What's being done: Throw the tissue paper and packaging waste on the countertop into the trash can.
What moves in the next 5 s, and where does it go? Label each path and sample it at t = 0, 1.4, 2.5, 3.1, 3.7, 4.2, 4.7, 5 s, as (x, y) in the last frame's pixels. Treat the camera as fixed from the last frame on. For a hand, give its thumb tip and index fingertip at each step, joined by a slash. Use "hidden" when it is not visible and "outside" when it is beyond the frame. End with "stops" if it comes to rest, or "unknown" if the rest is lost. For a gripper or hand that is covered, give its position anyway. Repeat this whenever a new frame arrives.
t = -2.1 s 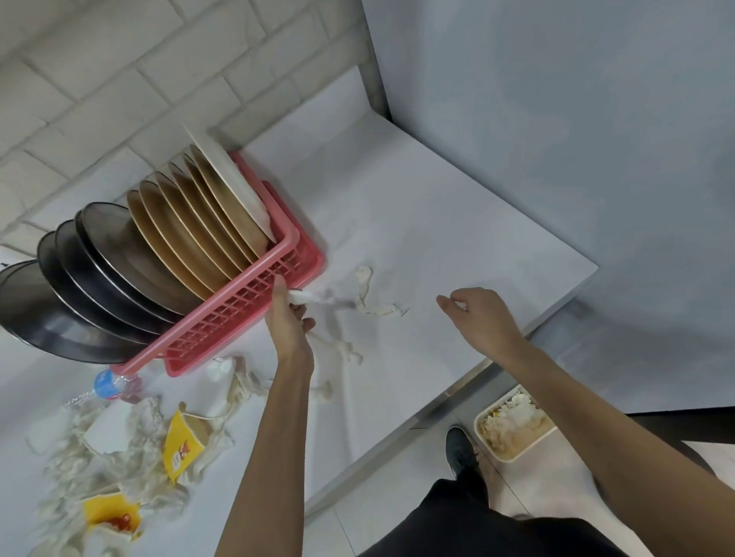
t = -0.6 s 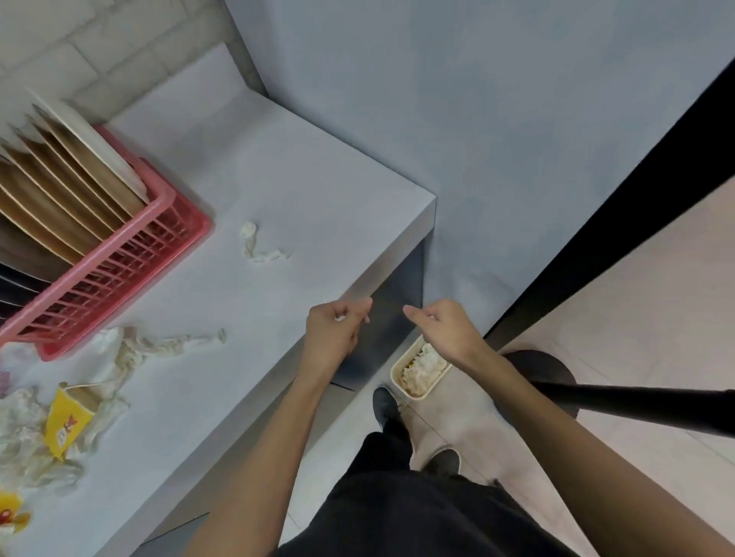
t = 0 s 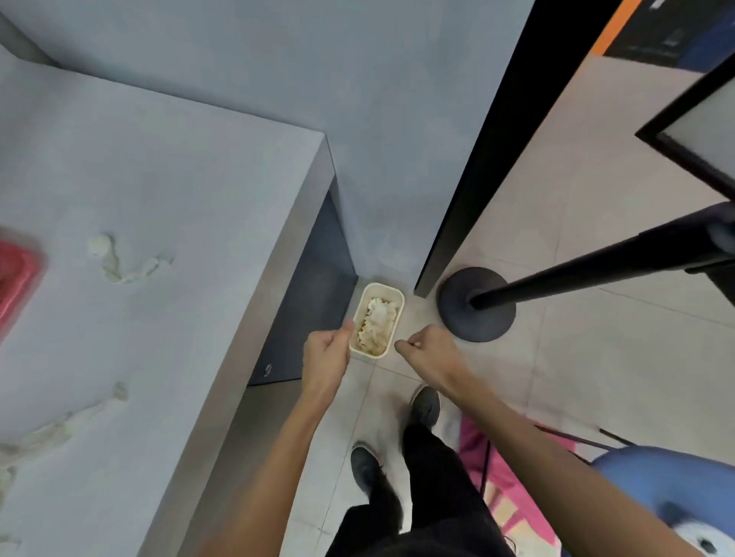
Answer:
curled white tissue strip: (118, 266) (118, 266) (118, 266) (118, 266) (118, 266) (118, 266) (116, 275) (105, 286)
long twisted white tissue: (60, 427) (60, 427) (60, 427) (60, 427) (60, 427) (60, 427) (43, 410) (48, 398)
left hand: (351, 322)/(346, 358) (375, 326)/(373, 322) (335, 391)/(344, 389) (274, 420)/(269, 385) (145, 417)/(154, 397) (82, 430)/(29, 423) (58, 430)/(53, 407) (29, 431)/(32, 393)
right hand: (400, 343)/(424, 357) (391, 316)/(386, 309) (367, 381)/(370, 395) (315, 405)/(307, 371) (211, 321)/(186, 308) (132, 277)/(89, 249) (104, 285)/(119, 284) (109, 286)/(94, 299)

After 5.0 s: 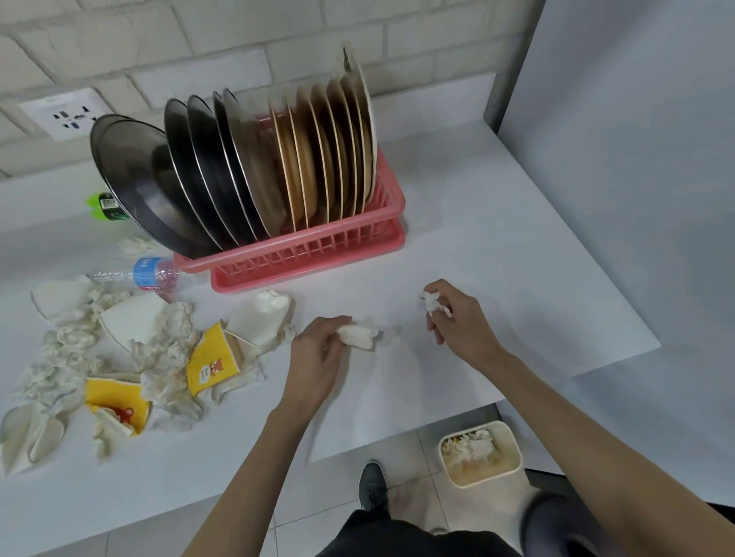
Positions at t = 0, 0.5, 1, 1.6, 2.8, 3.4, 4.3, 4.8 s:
curled white tissue strip: (433, 303) (459, 334) (492, 371) hidden hidden hidden hidden hidden
long twisted white tissue: (358, 335) (349, 343) (404, 352) hidden hidden (472, 451) hidden hidden
left hand: (331, 338)/(352, 321) (364, 334)/(361, 342) (422, 348)/(434, 355) (530, 433)/(528, 477) (503, 472)/(482, 484) (475, 457)/(478, 450) (452, 475)/(462, 432) (469, 469)/(472, 443)
right hand: (436, 306)/(425, 307) (440, 308)/(460, 343) (488, 342)/(514, 385) (563, 474)/(562, 508) (526, 500)/(531, 535) (491, 477)/(493, 496) (496, 456)/(510, 439) (488, 481)/(504, 463)

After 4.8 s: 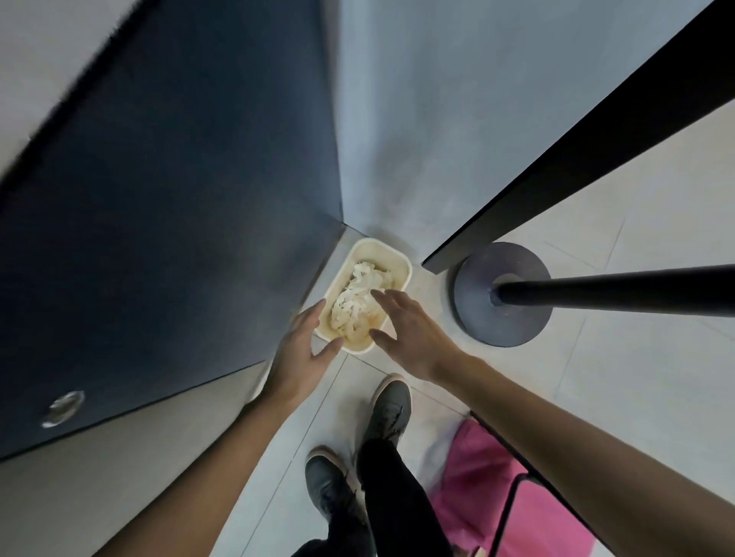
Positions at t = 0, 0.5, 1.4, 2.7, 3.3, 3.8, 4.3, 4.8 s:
flattened white paper cup: hidden hidden hidden hidden hidden hidden outside (536, 419)
left hand: (340, 338)/(324, 300) outside/(164, 450) unknown
right hand: (370, 329)/(375, 287) outside/(260, 412) unknown

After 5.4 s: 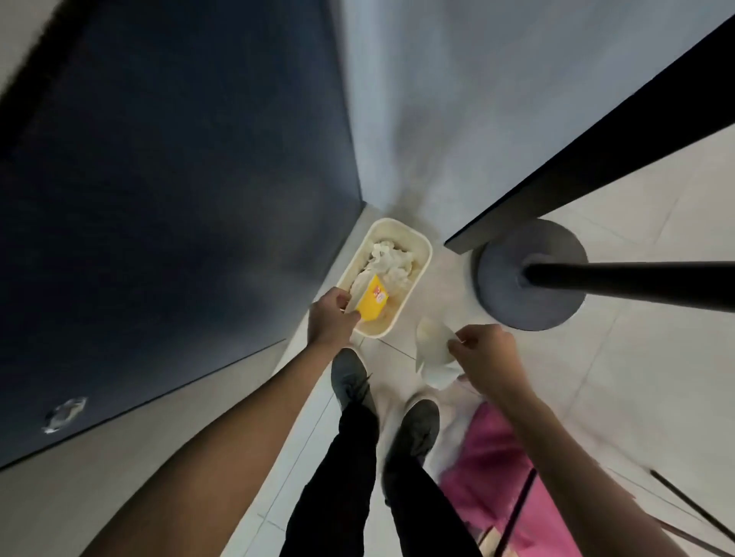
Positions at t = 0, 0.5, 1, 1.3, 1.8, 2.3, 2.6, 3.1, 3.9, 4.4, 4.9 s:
flattened yellow paper cup: (370, 297) (390, 299) stops
flattened white paper cup: (438, 353) (422, 317) (396, 267) (387, 258) stops
left hand: (354, 319)/(352, 305) (373, 306)/(368, 293) (374, 345)/(379, 332) (373, 339)/(378, 334) (396, 331)/(407, 334) outside unknown
right hand: (454, 344)/(448, 349) (436, 316)/(431, 319) (410, 261)/(406, 262) (420, 265)/(411, 267) (479, 321)/(459, 332) outside unknown

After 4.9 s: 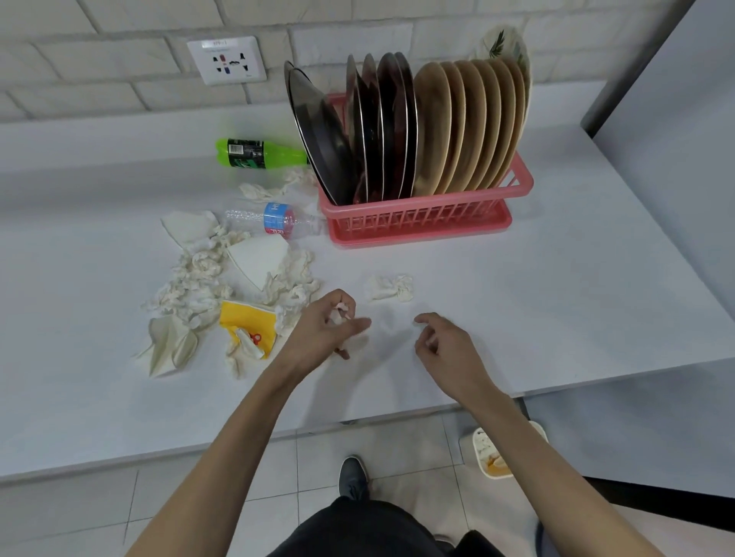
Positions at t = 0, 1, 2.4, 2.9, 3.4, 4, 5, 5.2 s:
crumpled white tissue: (340, 315) (374, 347) (657, 446) hidden hidden (501, 450) hidden hidden
small crumpled white tissue: (393, 288) (425, 327) hidden hidden hidden hidden hidden hidden
left hand: (366, 320)/(351, 323) (385, 341)/(396, 353) (693, 459)/(653, 474) (593, 442)/(597, 451) (523, 456)/(527, 463) (500, 449)/(503, 455) (509, 459)/(514, 464) (526, 469)/(533, 476)
right hand: (421, 342)/(415, 319) (428, 333)/(418, 324) (723, 494)/(712, 537) (634, 498)/(621, 508) (548, 476)/(538, 478) (530, 463)/(526, 450) (546, 477)/(541, 469) (560, 495)/(551, 482)

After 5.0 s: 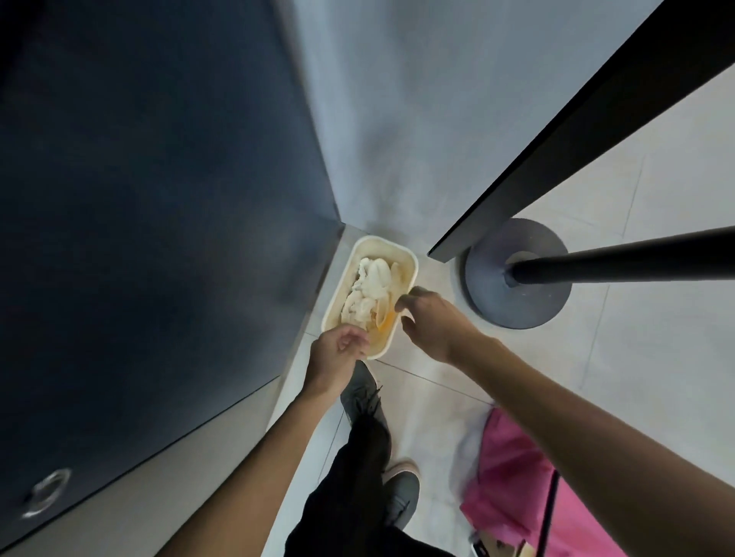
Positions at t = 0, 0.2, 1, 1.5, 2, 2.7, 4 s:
left hand: (357, 346)/(368, 345) (357, 381)/(370, 384) unknown
right hand: (406, 316)/(396, 307) (420, 363)/(399, 351) unknown

